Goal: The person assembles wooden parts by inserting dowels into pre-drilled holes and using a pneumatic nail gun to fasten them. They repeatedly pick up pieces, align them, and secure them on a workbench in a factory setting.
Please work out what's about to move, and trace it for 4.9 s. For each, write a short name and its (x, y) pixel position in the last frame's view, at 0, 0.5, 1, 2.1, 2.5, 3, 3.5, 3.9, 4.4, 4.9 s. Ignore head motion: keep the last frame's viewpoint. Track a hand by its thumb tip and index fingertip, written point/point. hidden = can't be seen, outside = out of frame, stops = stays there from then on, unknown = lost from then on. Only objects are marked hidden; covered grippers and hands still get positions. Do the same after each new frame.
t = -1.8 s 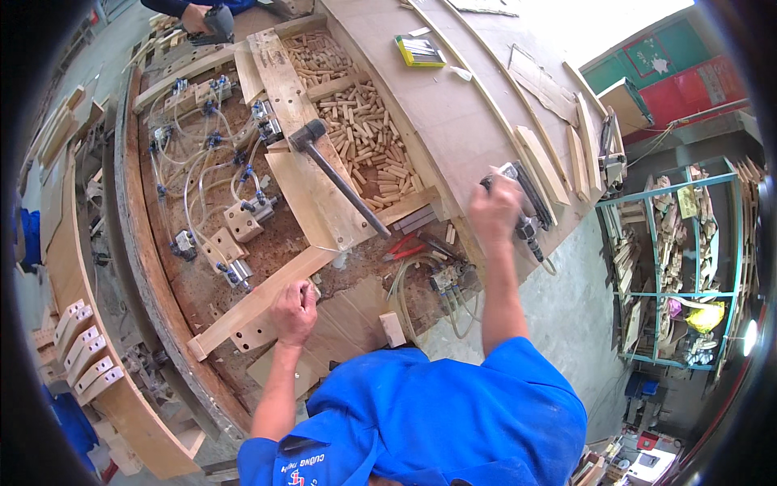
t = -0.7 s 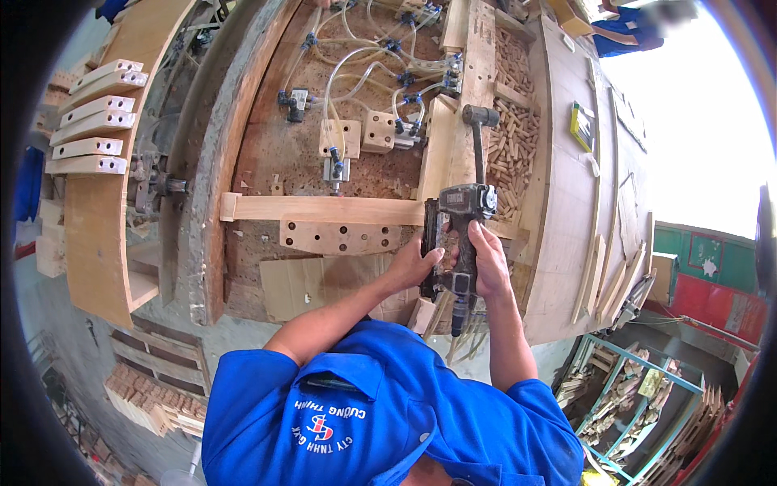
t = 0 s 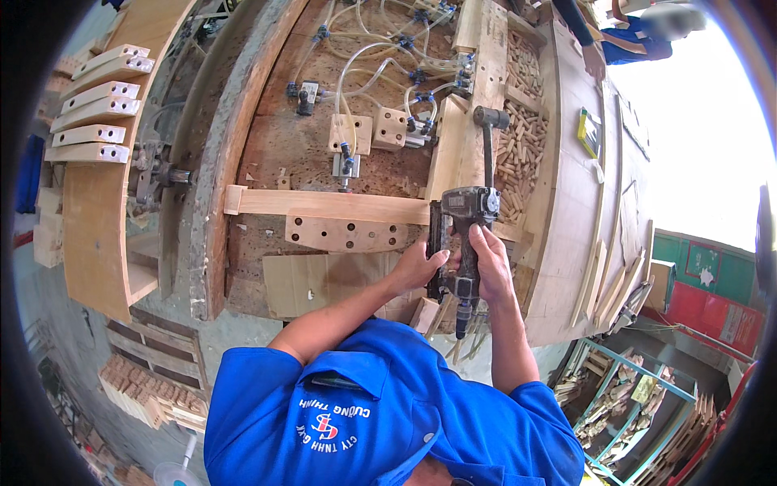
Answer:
pneumatic nail gun: (463, 241) (471, 242) (474, 247) (535, 373) (472, 446) (455, 457) (454, 454) (449, 454) (444, 452) (425, 436)
left hand: (449, 252)/(442, 233) (455, 255)/(447, 241) (452, 262)/(439, 232) (434, 364)/(442, 346) (485, 266)/(480, 259) (489, 241)/(488, 235) (489, 239)/(490, 229) (489, 238)/(489, 230) (490, 235)/(485, 230) (493, 243)/(492, 236)
right hand: (474, 227)/(459, 229) (486, 229)/(470, 230) (498, 233)/(477, 231) (554, 393)/(554, 369) (489, 456)/(486, 450) (474, 468)/(470, 461) (469, 469)/(467, 461) (463, 473)/(462, 462) (462, 467)/(459, 459) (448, 448)/(439, 442)

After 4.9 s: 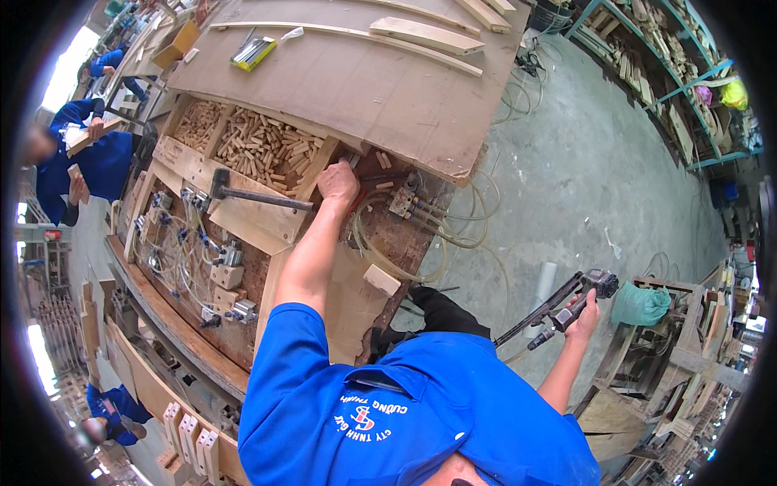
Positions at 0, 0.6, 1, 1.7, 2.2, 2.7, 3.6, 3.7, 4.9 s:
pneumatic nail gun: (566, 304) (557, 308) (560, 302) (570, 270) (565, 274) (549, 231) (517, 228) (516, 228) (575, 271)
strip of nails: (353, 162) (352, 165) (333, 171) (335, 175) (335, 166) (502, 191) (458, 189) (459, 190) (410, 222)
left hand: (347, 173)/(343, 171) (343, 171)/(339, 172) (328, 165)/(327, 169) (328, 175)/(326, 177) (334, 155)/(337, 158) (495, 185)/(493, 186) (453, 180)/(453, 184) (454, 181)/(454, 184) (403, 214)/(404, 218)
right hand: (596, 284)/(585, 289) (588, 291)/(577, 295) (590, 285)/(581, 286) (595, 254)/(584, 249) (594, 264)/(584, 254) (583, 222)/(562, 203) (542, 213)/(521, 200) (541, 213)/(522, 200) (598, 252)/(589, 247)

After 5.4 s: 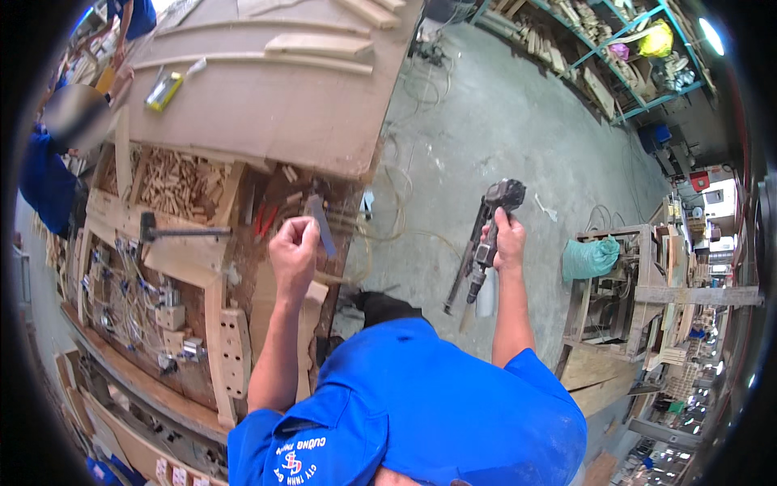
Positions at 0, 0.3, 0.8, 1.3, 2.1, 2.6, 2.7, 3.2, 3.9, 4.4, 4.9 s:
pneumatic nail gun: (488, 236) (492, 234) (494, 232) (479, 232) (446, 216) (447, 211) (447, 215) (454, 219) (448, 213) (450, 209) (465, 219)
strip of nails: (322, 226) (326, 235) (324, 242) (384, 222) (394, 216) (400, 212) (398, 219) (308, 254) stops
left hand: (315, 221)/(317, 224) (317, 230)/(320, 233) (316, 237)/(319, 239) (379, 212)/(378, 214) (402, 185)/(399, 189) (391, 205)/(397, 212) (389, 209)/(394, 215) (301, 247)/(300, 252) (376, 275)/(373, 284) (363, 304)/(361, 309) (285, 248)/(277, 249)
right hand: (498, 204)/(492, 209) (512, 210)/(502, 211) (509, 208)/(501, 209) (505, 212)/(489, 204) (466, 197)/(450, 191) (474, 189)/(455, 185) (474, 191)/(454, 187) (485, 194)/(458, 185) (480, 191)/(455, 180) (488, 188)/(463, 169) (495, 198)/(478, 184)

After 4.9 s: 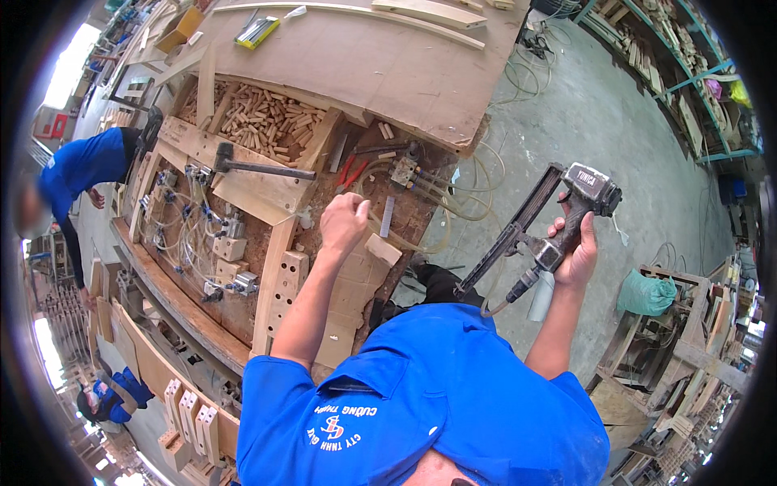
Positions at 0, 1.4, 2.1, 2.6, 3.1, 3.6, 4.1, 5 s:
pneumatic nail gun: (559, 225) (508, 189) (500, 179) (425, 216) (373, 194) (328, 207) (300, 212) (435, 56)
strip of nails: (387, 216) (473, 167) (449, 145) hidden hidden hidden hidden hidden
left hand: (371, 206)/(361, 205) (471, 164)/(459, 170) (451, 156)/(448, 177) (377, 211)/(400, 214) (324, 196)/(345, 197) (290, 220)/(315, 209) (293, 224)/(310, 211) (227, 336)/(222, 338)
right hand: (593, 213)/(578, 194) (538, 172)/(517, 159) (533, 161)/(497, 159) (439, 205)/(429, 196) (387, 291)/(355, 239) (316, 187)/(314, 202) (274, 203)/(286, 220) (410, 61)/(416, 47)

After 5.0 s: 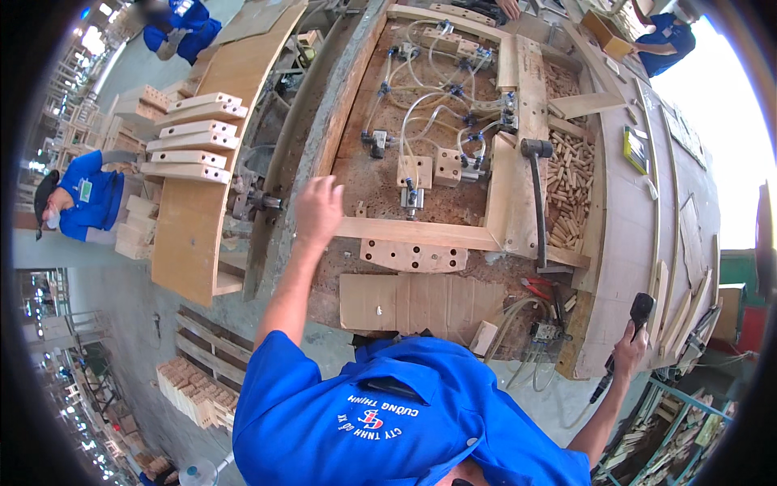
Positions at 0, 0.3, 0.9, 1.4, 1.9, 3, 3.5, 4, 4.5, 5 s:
L-shaped wooden assembly: (443, 234) (443, 234) (443, 234) (443, 234) (446, 235) (458, 226) (665, 136) (670, 181) (660, 156) (659, 172)
left hand: (344, 188)/(337, 179) (374, 178)/(367, 162) (379, 146)/(375, 131) (381, 149)/(379, 135) (378, 198)/(370, 201) (384, 197)/(365, 209) (601, 209)/(597, 226) (448, 180)/(449, 182) (367, 217)/(371, 217) (258, 223)/(255, 214)
right hand: (629, 319)/(636, 316) (623, 320)/(640, 312) (567, 349)/(585, 345) (556, 335)/(573, 336) (549, 336)/(567, 328) (544, 327)/(565, 317) (550, 261)/(572, 234) (648, 224)/(658, 228) (643, 187)/(653, 193) (616, 234)/(623, 226)

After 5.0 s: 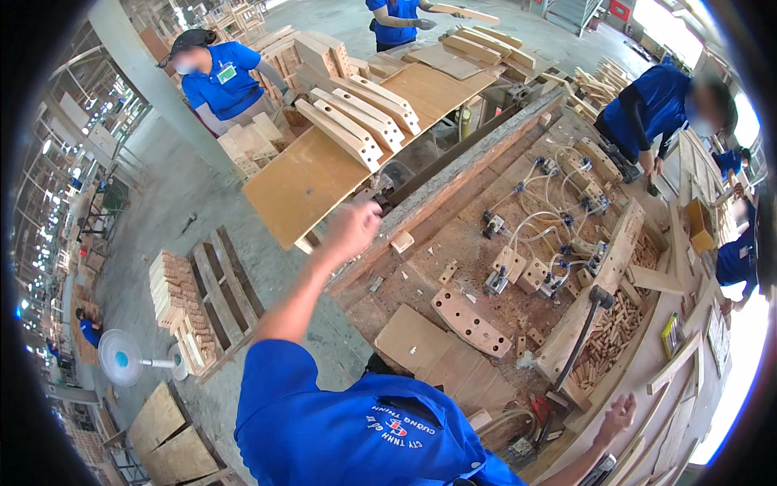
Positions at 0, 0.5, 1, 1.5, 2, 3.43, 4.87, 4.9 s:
pair of drilled wooden rails: (340, 131) (342, 131) (413, 260) (434, 357) stops
wooden dowel: hidden hidden hidden (596, 342) (483, 380) (478, 378) (467, 378) (467, 377)
left hand: (376, 216)/(377, 207) (331, 129)/(355, 114) (385, 264)/(419, 244) (428, 371)/(452, 347) (440, 370)/(462, 348) stops
right hand: (623, 392)/(631, 388) (534, 416)/(545, 410) (582, 370)/(590, 368) (593, 348)/(597, 348) (487, 389)/(490, 385) (582, 346)/(586, 349) (478, 384)/(481, 380) (481, 383)/(485, 379)

